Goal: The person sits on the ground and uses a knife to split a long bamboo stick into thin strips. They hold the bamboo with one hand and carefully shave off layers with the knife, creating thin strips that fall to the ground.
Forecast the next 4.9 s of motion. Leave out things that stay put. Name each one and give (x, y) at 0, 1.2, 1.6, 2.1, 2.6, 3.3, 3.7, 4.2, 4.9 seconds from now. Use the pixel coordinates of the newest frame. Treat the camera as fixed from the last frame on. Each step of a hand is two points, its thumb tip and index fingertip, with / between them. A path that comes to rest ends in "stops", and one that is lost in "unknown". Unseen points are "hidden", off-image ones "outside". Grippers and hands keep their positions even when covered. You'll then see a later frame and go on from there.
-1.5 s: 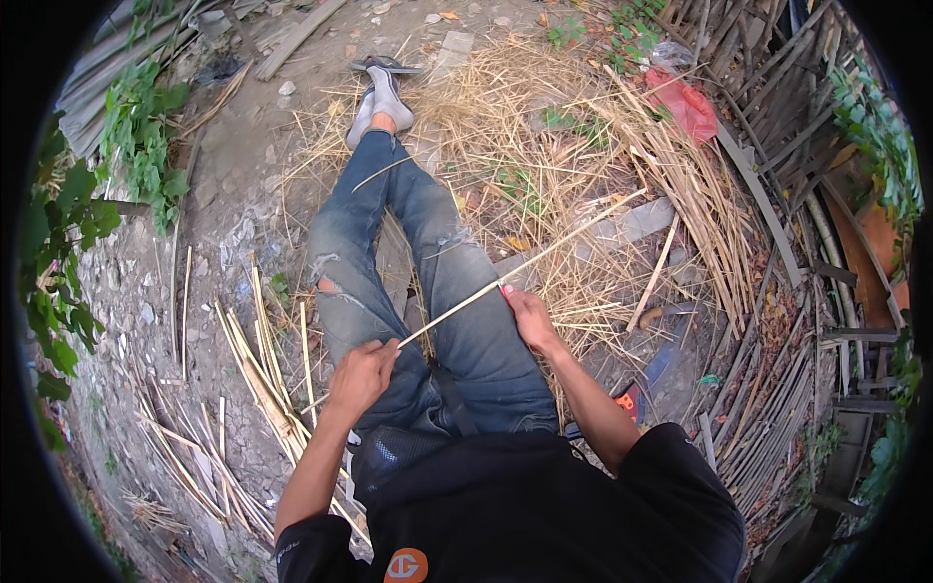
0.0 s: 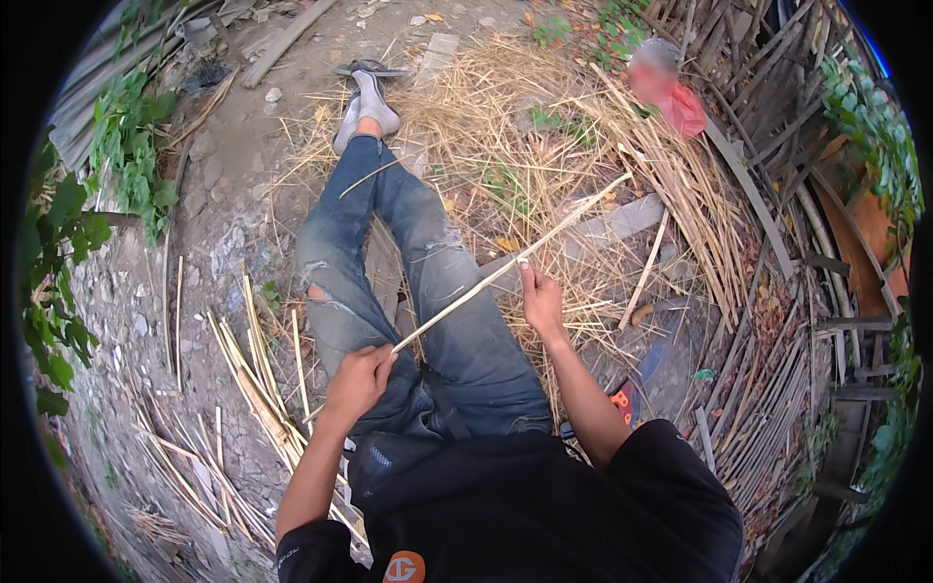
long bamboo strip: (504, 270) (513, 243) (514, 243) (523, 227) (519, 219) (522, 197) (520, 236) (517, 181) (487, 217)
red utility knife: (523, 264) (505, 275) (519, 259) (468, 319) (519, 250) (457, 326) (563, 216) (461, 317) (612, 175)
left hand: (394, 358)/(394, 350) (420, 341)/(422, 344) (422, 357)/(427, 351) (438, 344)/(436, 327) (432, 357)/(432, 336) (422, 357)/(419, 338) (417, 373)/(419, 351) (421, 359)/(429, 339) (396, 411)/(405, 392)
right hand: (526, 265)/(523, 285) (481, 270)/(486, 283) (503, 255)/(507, 278) (460, 326)/(482, 328) (522, 252)/(530, 277) (448, 336)/(478, 338) (549, 216)/(556, 240) (452, 328)/(481, 328) (598, 170)/(599, 193)

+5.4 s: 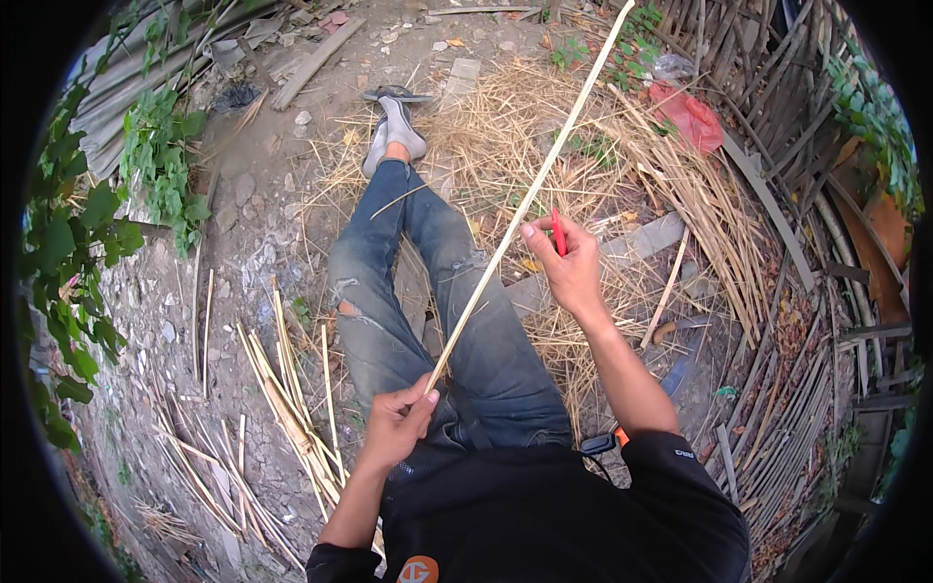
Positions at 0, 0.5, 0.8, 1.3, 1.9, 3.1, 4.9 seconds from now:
long bamboo strip: (528, 200) (522, 197) (478, 185) (500, 189) (481, 176) (485, 154) (440, 280)
red utility knife: (558, 235) (531, 268) (527, 266) (499, 257) (468, 283) (488, 271) (469, 312)
left hand: (434, 396)/(440, 376) (427, 387)/(427, 365) (421, 380)/(423, 358) (435, 378)/(447, 355) (427, 364)/(440, 342) (457, 355)/(453, 323) (412, 344)/(428, 350)
right hand: (524, 229)/(528, 234) (495, 283)/(505, 287) (486, 288)/(499, 287) (464, 260)/(477, 276) (453, 290)/(488, 289) (450, 273)/(457, 254) (464, 324)/(485, 316)

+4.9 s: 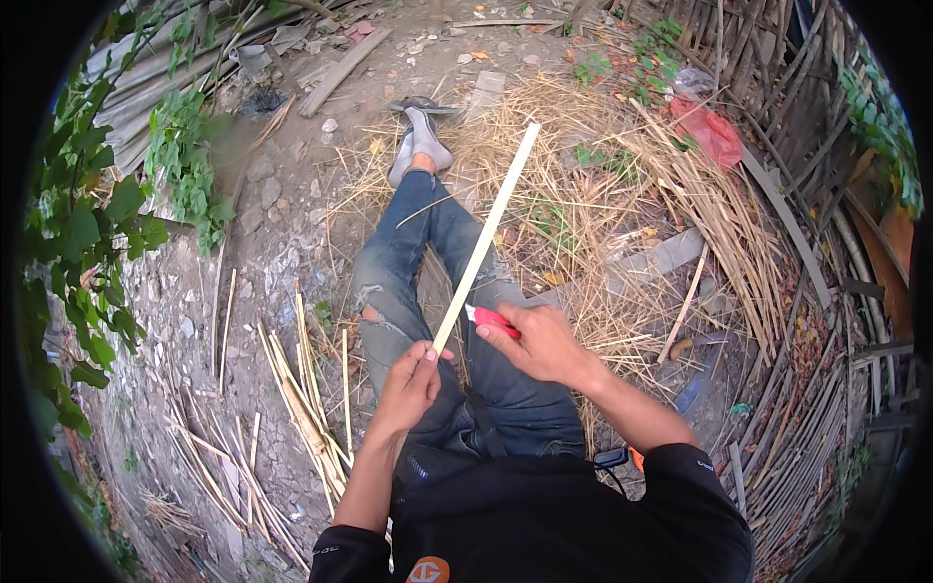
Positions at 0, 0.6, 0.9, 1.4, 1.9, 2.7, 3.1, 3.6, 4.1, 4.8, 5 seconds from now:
long bamboo strip: (464, 289) (453, 307) (447, 311) (434, 309) (438, 300) (449, 320) (464, 392) (404, 322) (406, 327) (466, 363) (480, 362)
red utility knife: (491, 321) (492, 283) (496, 265) (471, 250) (475, 284) (503, 241) (617, 177) (585, 203) (645, 298) (519, 334) (520, 342)
left hand: (433, 350)/(449, 356) (424, 353)/(444, 351) (424, 349)/(445, 345) (415, 350)/(443, 346) (412, 357)/(419, 344) (442, 351)/(436, 339) (440, 418)/(448, 406) (385, 360)/(404, 354) (389, 363)/(409, 360) (473, 356)/(479, 365) (485, 356)/(488, 364)
right hand: (486, 333)/(506, 326) (480, 296)/(506, 293) (486, 275)/(511, 266) (469, 256)/(478, 282) (462, 294)/(486, 297) (489, 246)/(513, 242) (617, 170)/(608, 201) (580, 203)/(598, 228) (639, 288)/(657, 296) (514, 335)/(532, 348) (516, 344)/(536, 358)

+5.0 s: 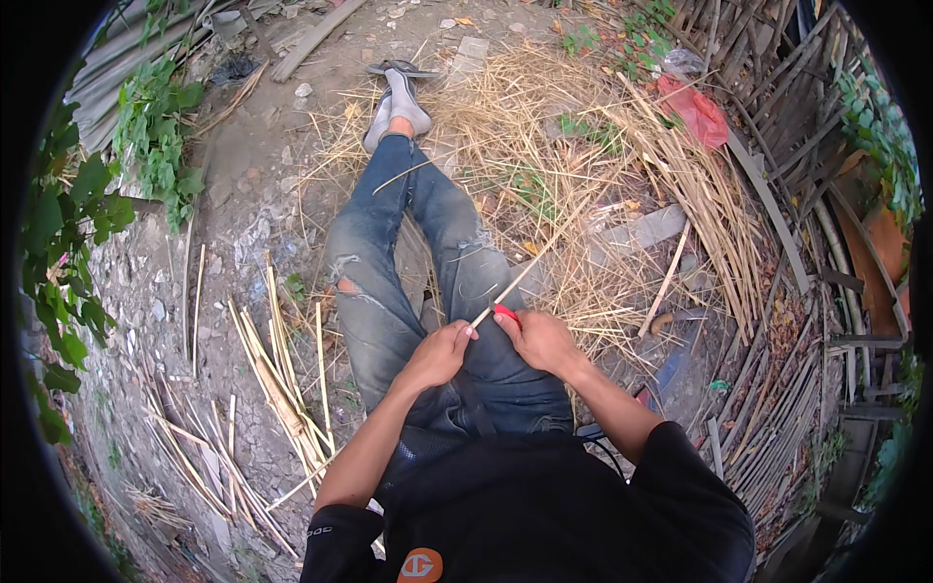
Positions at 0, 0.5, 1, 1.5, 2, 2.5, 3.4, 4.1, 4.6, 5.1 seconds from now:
long bamboo strip: (462, 335) (420, 379) (427, 347) (453, 338) (447, 345) (392, 405) (422, 364) (422, 371) (419, 369) (409, 373)
red utility knife: (504, 313) (525, 289) (610, 260) (519, 308) (515, 305) (616, 272) (523, 314) (560, 292) (549, 285) (560, 294)
left hand: (468, 328)/(470, 336) (420, 386)/(415, 385) (420, 363)/(420, 350) (460, 343)/(458, 325) (453, 353)/(452, 334) (386, 418)/(385, 401) (423, 377)/(422, 356) (422, 378)/(425, 369) (428, 372)/(429, 363) (410, 386)/(410, 366)
right hand: (500, 316)/(520, 330) (526, 290)/(538, 306) (606, 259)/(608, 283) (512, 313)/(530, 326) (508, 309)/(524, 321) (610, 269)/(603, 295) (518, 316)/(530, 327) (557, 291)/(567, 312) (544, 287)/(556, 306) (557, 294)/(567, 307)

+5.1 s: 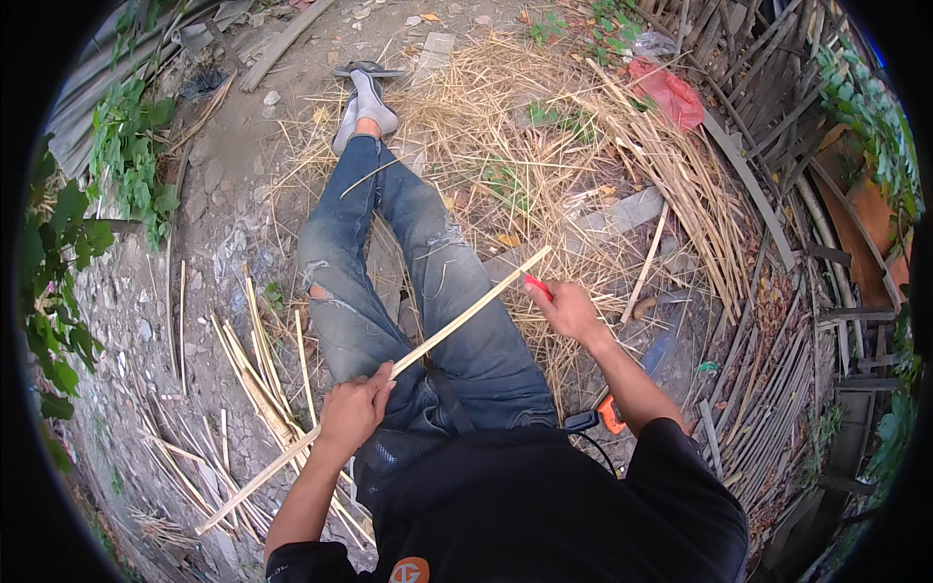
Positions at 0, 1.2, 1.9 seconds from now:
long bamboo strip: (388, 375) (396, 375) (368, 394)
red utility knife: (536, 286) (491, 307) (585, 246)
left hand: (389, 387)/(388, 367) (394, 378)/(397, 375) (366, 398)/(371, 399)
right hand: (533, 285)/(546, 298) (486, 311)/(506, 324) (581, 240)/(581, 268)

